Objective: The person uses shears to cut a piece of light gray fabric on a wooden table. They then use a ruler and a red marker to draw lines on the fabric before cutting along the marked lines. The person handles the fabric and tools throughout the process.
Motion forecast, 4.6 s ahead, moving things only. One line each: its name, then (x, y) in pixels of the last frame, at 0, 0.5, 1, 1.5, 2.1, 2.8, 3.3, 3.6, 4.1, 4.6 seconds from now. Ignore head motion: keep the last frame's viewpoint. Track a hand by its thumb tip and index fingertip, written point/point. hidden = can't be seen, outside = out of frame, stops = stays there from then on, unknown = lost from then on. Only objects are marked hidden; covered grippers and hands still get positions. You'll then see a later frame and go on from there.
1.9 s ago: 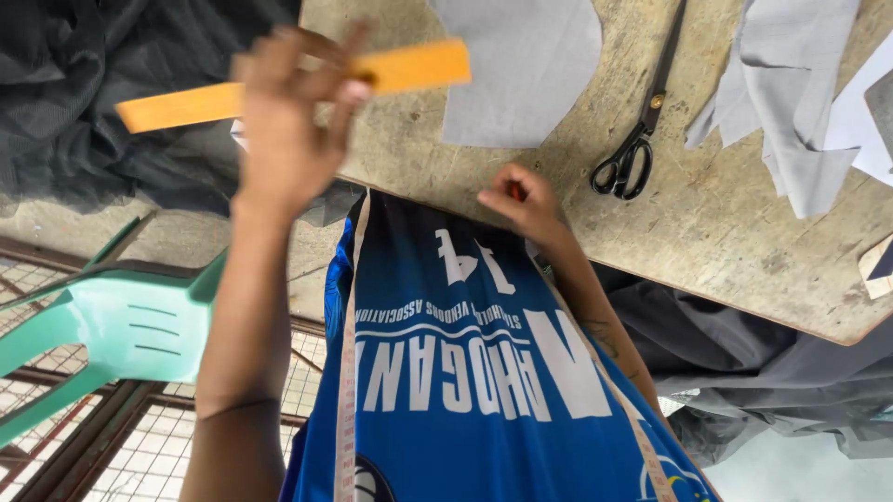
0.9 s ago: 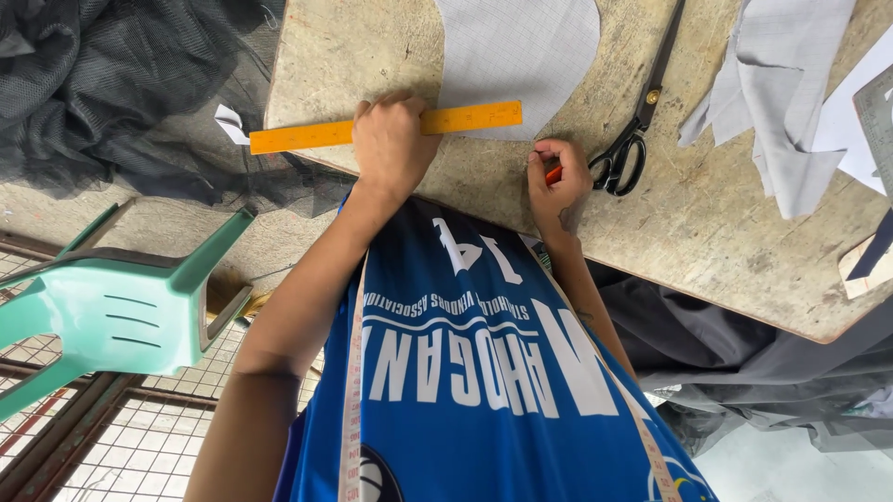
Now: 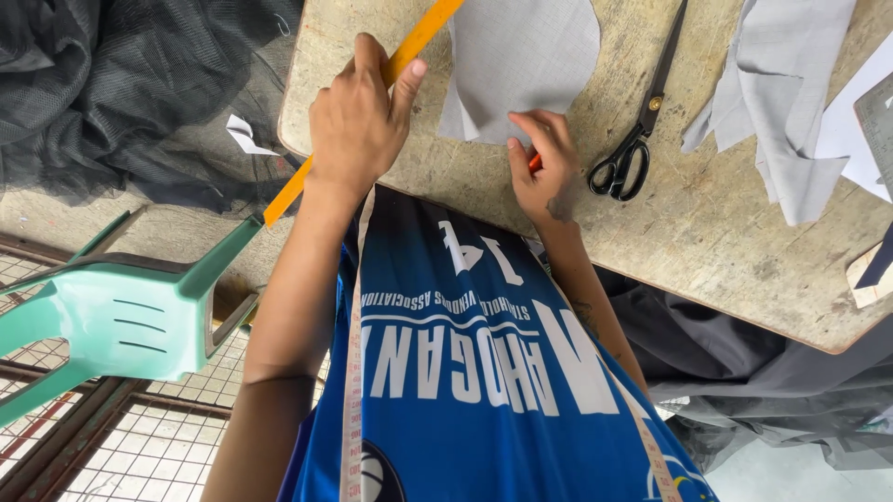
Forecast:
yellow-orange ruler: (366, 106) (345, 115) (403, 144) (390, 113) (358, 107) (360, 110) (360, 113) (355, 114) (360, 52) (373, 41)
red-orange tailor's chalk: (534, 163) (490, 171) (518, 174) (530, 169) (536, 153) (532, 142) (508, 124) (518, 175) (556, 121) (547, 109)
left hand: (424, 70)/(380, 77) (389, 89)/(371, 63) (441, 140)/(429, 160) (428, 114)/(422, 112) (417, 114)/(423, 98) (417, 116)/(424, 103) (417, 117)/(421, 102) (418, 113)/(423, 96) (423, 52)/(426, 33) (428, 32)/(428, 9)
right hand: (514, 135)/(509, 118) (471, 148)/(455, 129) (509, 124)/(494, 116) (514, 120)/(509, 115) (504, 133)/(505, 148) (527, 140)/(522, 149) (505, 124)/(506, 129) (514, 170)/(520, 189) (550, 123)/(558, 138) (536, 116)/(544, 115)

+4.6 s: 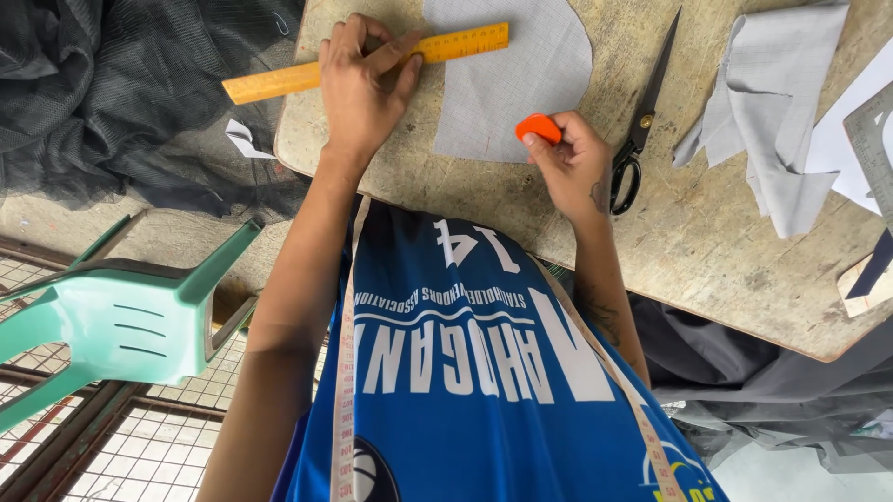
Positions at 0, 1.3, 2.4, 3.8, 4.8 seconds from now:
yellow-orange ruler: (366, 64) (367, 66) (355, 82) (357, 73) (364, 90)
red-orange tailor's chalk: (537, 130) (519, 160) (535, 84) (538, 48) (547, 10)
left hand: (420, 55)/(420, 33) (423, 64)/(425, 46) (420, 72)/(418, 59) (409, 50)/(408, 33) (405, 54)/(402, 34)
right hand: (527, 137)/(535, 134) (510, 166)/(512, 147) (533, 87)/(536, 105) (537, 53)/(536, 64) (546, 10)/(557, 33)

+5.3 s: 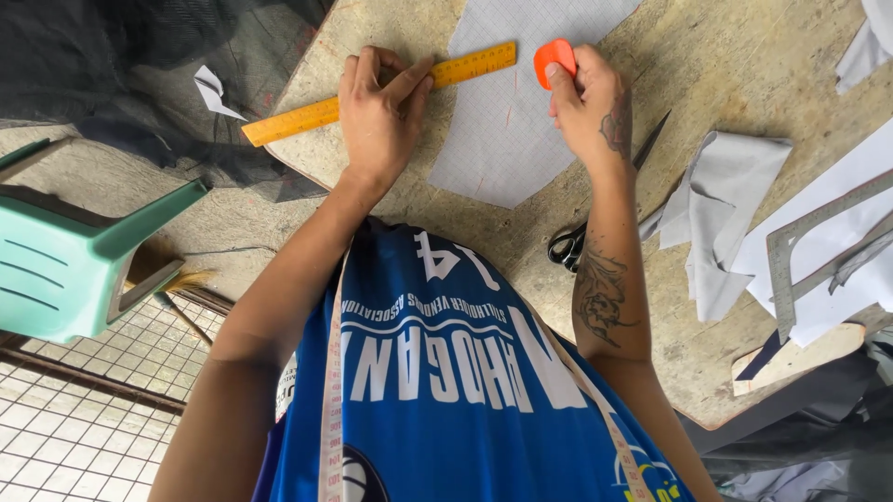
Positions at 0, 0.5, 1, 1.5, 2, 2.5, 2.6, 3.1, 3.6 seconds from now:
yellow-orange ruler: (380, 95) (379, 96) (382, 92) (369, 32) outside outside outside outside outside
red-orange tailor's chalk: (554, 61) (547, 60) (529, 51) (593, 95) (552, 148) (548, 119) (550, 105) (539, 59) (533, 49)
left hand: (427, 74)/(430, 56) (428, 74)/(433, 56) (428, 70)/(432, 56) (426, 33)/(422, 32) outside outside outside stops
right hand: (555, 65)/(552, 81) (546, 63)/(545, 81) (527, 55)/(532, 72) (592, 101)/(588, 122) (550, 148)/(544, 166) (548, 120)/(538, 137) (550, 104)/(538, 121) (539, 59)/(530, 77) (532, 58)/(524, 79)

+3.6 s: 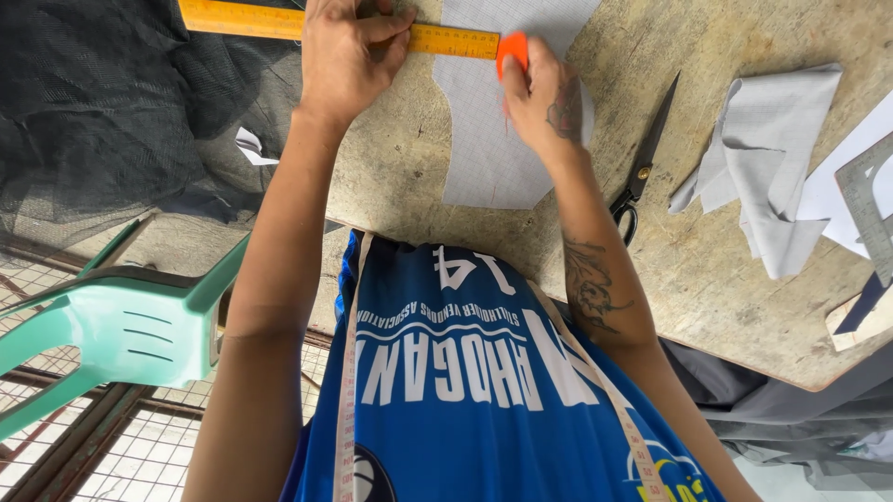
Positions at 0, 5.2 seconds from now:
red-orange tailor's chalk: (512, 53) (637, 40)
right hand: (513, 62)/(511, 83) (638, 40)/(620, 61)

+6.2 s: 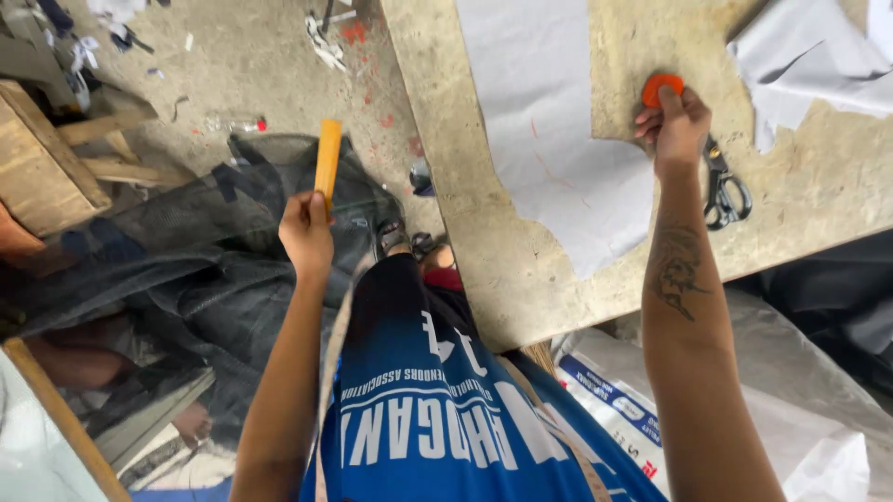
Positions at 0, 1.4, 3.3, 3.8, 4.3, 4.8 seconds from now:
yellow-orange ruler: (326, 174) outside outside outside outside outside
red-orange tailor's chalk: (663, 91) (658, 114) (535, 34) (523, 63) (522, 51) outside
left hand: (316, 195)/(322, 199) outside outside outside unknown
right hand: (662, 93)/(650, 99) (658, 103)/(652, 109) (534, 13)/(534, 36) (522, 43)/(525, 68) (519, 28)/(517, 52) outside

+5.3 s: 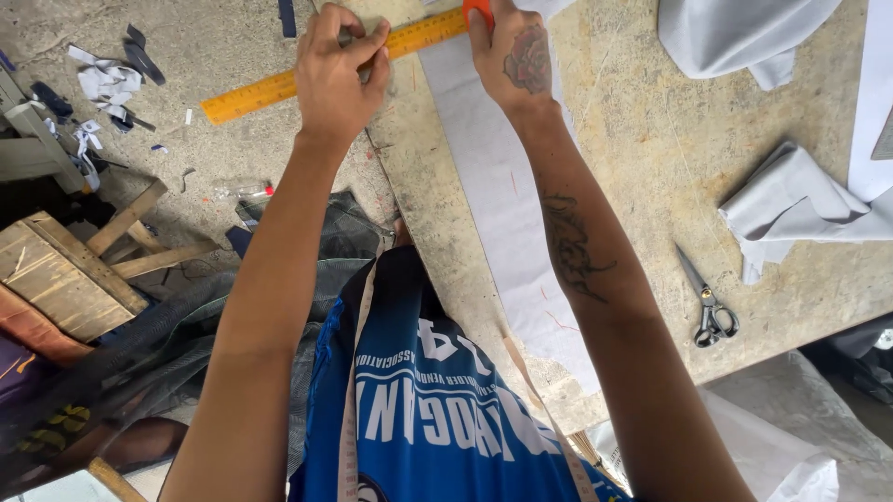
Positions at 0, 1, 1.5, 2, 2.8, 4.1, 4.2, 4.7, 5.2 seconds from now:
red-orange tailor's chalk: (477, 11) (654, 172) hidden hidden hidden hidden hidden hidden hidden
black tailor's shears: (707, 297) (707, 297) (713, 296) (696, 332) (651, 435) (644, 405) (639, 397) (628, 368) (624, 357)
right hand: (472, 4)/outside (711, 250)/(713, 246) (724, 342)/(734, 321) (681, 362)/(689, 345) (661, 467)/(654, 453) (651, 431)/(650, 419) (650, 424)/(647, 410) (645, 395)/(643, 385) (647, 382)/(646, 371)

